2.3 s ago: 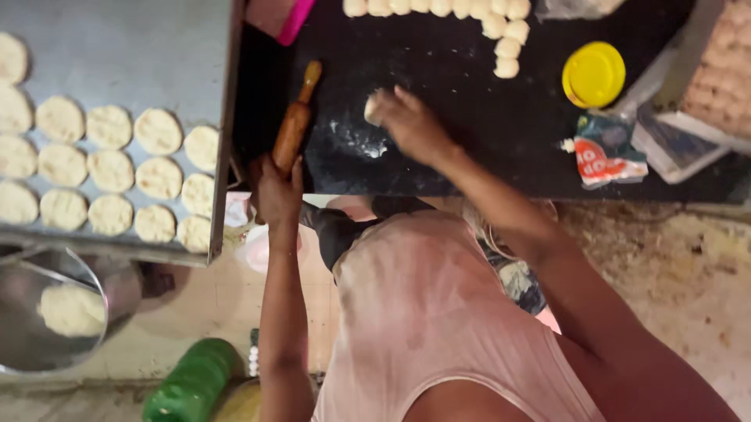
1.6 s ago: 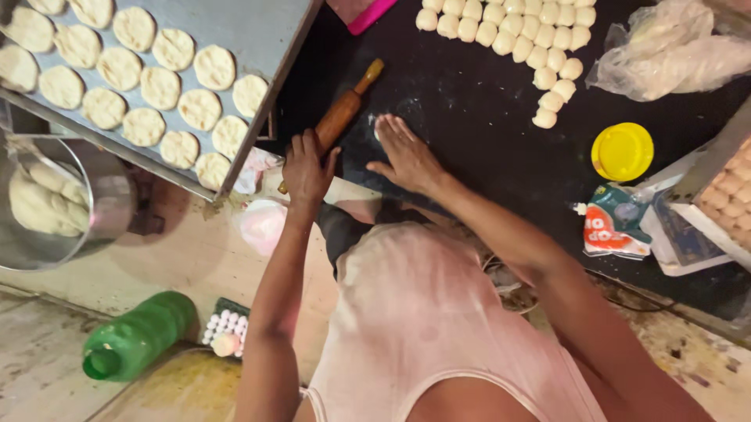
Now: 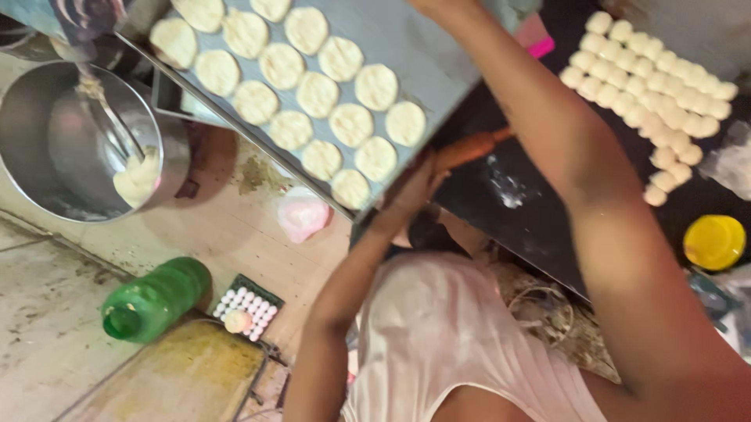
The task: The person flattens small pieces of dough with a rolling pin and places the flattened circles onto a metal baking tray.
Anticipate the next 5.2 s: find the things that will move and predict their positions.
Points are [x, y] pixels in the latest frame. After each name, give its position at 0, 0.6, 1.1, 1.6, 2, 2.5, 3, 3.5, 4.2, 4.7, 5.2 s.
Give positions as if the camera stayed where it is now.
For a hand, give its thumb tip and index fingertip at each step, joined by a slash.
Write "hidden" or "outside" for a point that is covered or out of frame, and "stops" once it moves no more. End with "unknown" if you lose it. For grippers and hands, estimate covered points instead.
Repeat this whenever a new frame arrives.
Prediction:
wooden rolling pin: [465, 150] [464, 177] [468, 171] [463, 184] [465, 162] [457, 152] [465, 154] [480, 192] [455, 154] [464, 167] [465, 191]
small white dough piece: [655, 196] [655, 196] [655, 196] [655, 196] [662, 196] [546, 181] [509, 181] [502, 193] [502, 194] hidden hidden
left hand: [445, 173]/[432, 149] [455, 193]/[449, 168] [453, 191]/[446, 167] [454, 192]/[448, 172] [450, 183]/[434, 160] [447, 176]/[426, 156] [452, 181]/[440, 158] [476, 200]/[456, 175] [448, 173]/[424, 161] [449, 187]/[436, 170] [454, 198]/[443, 185]

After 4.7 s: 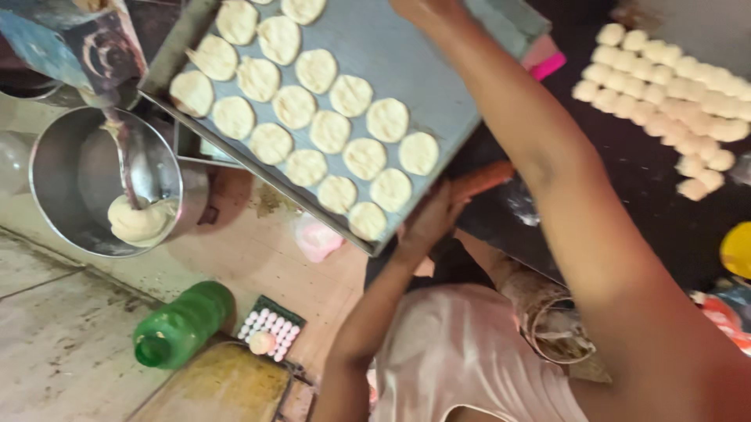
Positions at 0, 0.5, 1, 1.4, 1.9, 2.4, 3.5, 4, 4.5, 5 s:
wooden rolling pin: [479, 182] [481, 205] [483, 174] [482, 163] [487, 169] [508, 179] [474, 189] [478, 201] [499, 170] [496, 166]
small white dough piece: [584, 90] [584, 90] [600, 79] [553, 173] [542, 185] [518, 193] [350, 44] stops
small white dough piece: [624, 107] [624, 107] [624, 107] [624, 107] [624, 107] [624, 107] [624, 107] [604, 123] [585, 137] [567, 151]
left hand: [465, 203]/[450, 186] [470, 213]/[458, 200] [477, 195]/[448, 177] [478, 188]/[447, 176] [480, 190]/[460, 169] [513, 188]/[484, 162] [478, 203]/[457, 180] [472, 209]/[461, 192] [492, 193]/[464, 177] [491, 188]/[467, 174]
right hand: [377, 3]/[382, 1] outside/[438, 2] [605, 86]/[601, 69] [561, 177]/[566, 154] [508, 225]/[539, 176] [550, 151]/[547, 146] [359, 57]/[365, 52] [451, 85]/[447, 82] unknown

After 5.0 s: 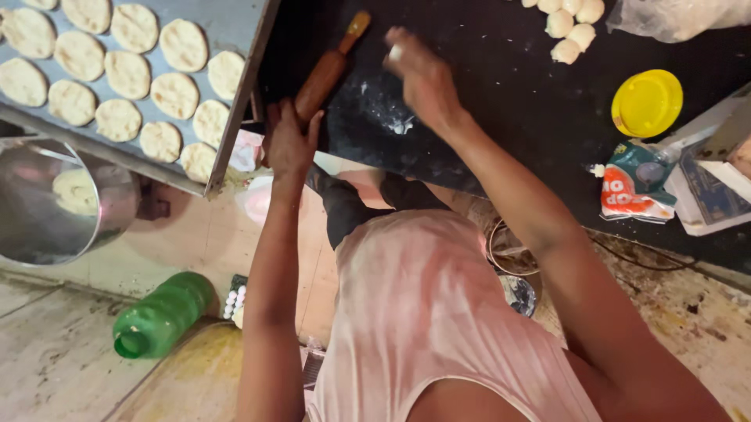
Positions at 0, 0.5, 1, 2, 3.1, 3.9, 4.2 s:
wooden rolling pin: [318, 86] [337, 95] [353, 117] [319, 109] [336, 85] [336, 93] [359, 92]
small white dough piece: [395, 53] [370, 113] [378, 123] outside stops
small white dough piece: outside outside outside outside [433, 83] [395, 105] [395, 107]
left hand: [319, 111]/[291, 101] [335, 120]/[307, 100] [350, 136]/[328, 102] [318, 126]/[298, 103] [336, 114]/[306, 99] [333, 125]/[307, 103] [359, 118]/[332, 96]
right hand: [400, 80]/[385, 68] [367, 122]/[369, 98] [394, 88]/[393, 78] outside [436, 90]/[435, 62] [386, 144]/[393, 102] [401, 91]/[398, 80]

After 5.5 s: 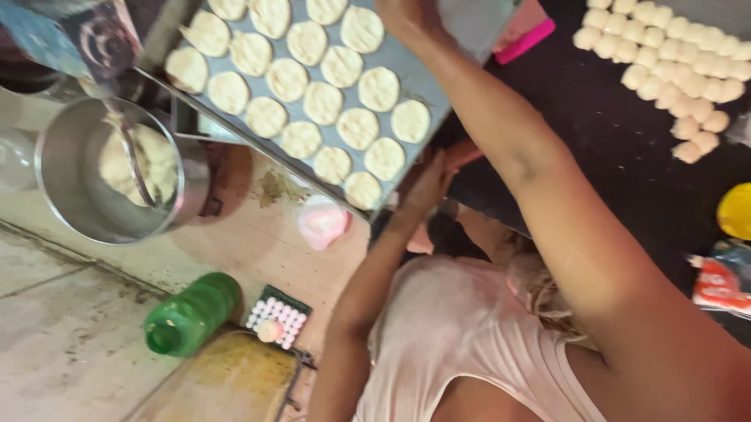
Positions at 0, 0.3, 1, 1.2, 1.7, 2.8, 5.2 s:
wooden rolling pin: [462, 154] [461, 165] [472, 165] [474, 156] [463, 134] [477, 138] [463, 152]
small white dough piece: [586, 38] [586, 38] [586, 38] [586, 38] [571, 111] [543, 159] outside
left hand: [456, 170]/[443, 151] [453, 177]/[444, 154] [461, 174]/[453, 154] [459, 177]/[451, 158] [457, 162]/[432, 150] [470, 158]/[448, 140] [451, 171]/[435, 147]

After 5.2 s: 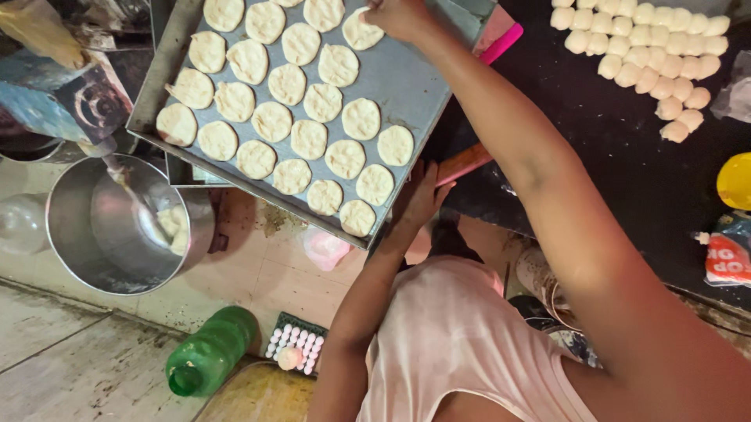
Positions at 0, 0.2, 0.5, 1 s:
wooden rolling pin: [461, 164] [461, 165] [462, 169] [407, 162]
left hand: [452, 184]/[433, 163] [452, 184]/[432, 161] [453, 189]/[432, 175] [406, 187]/[378, 173]

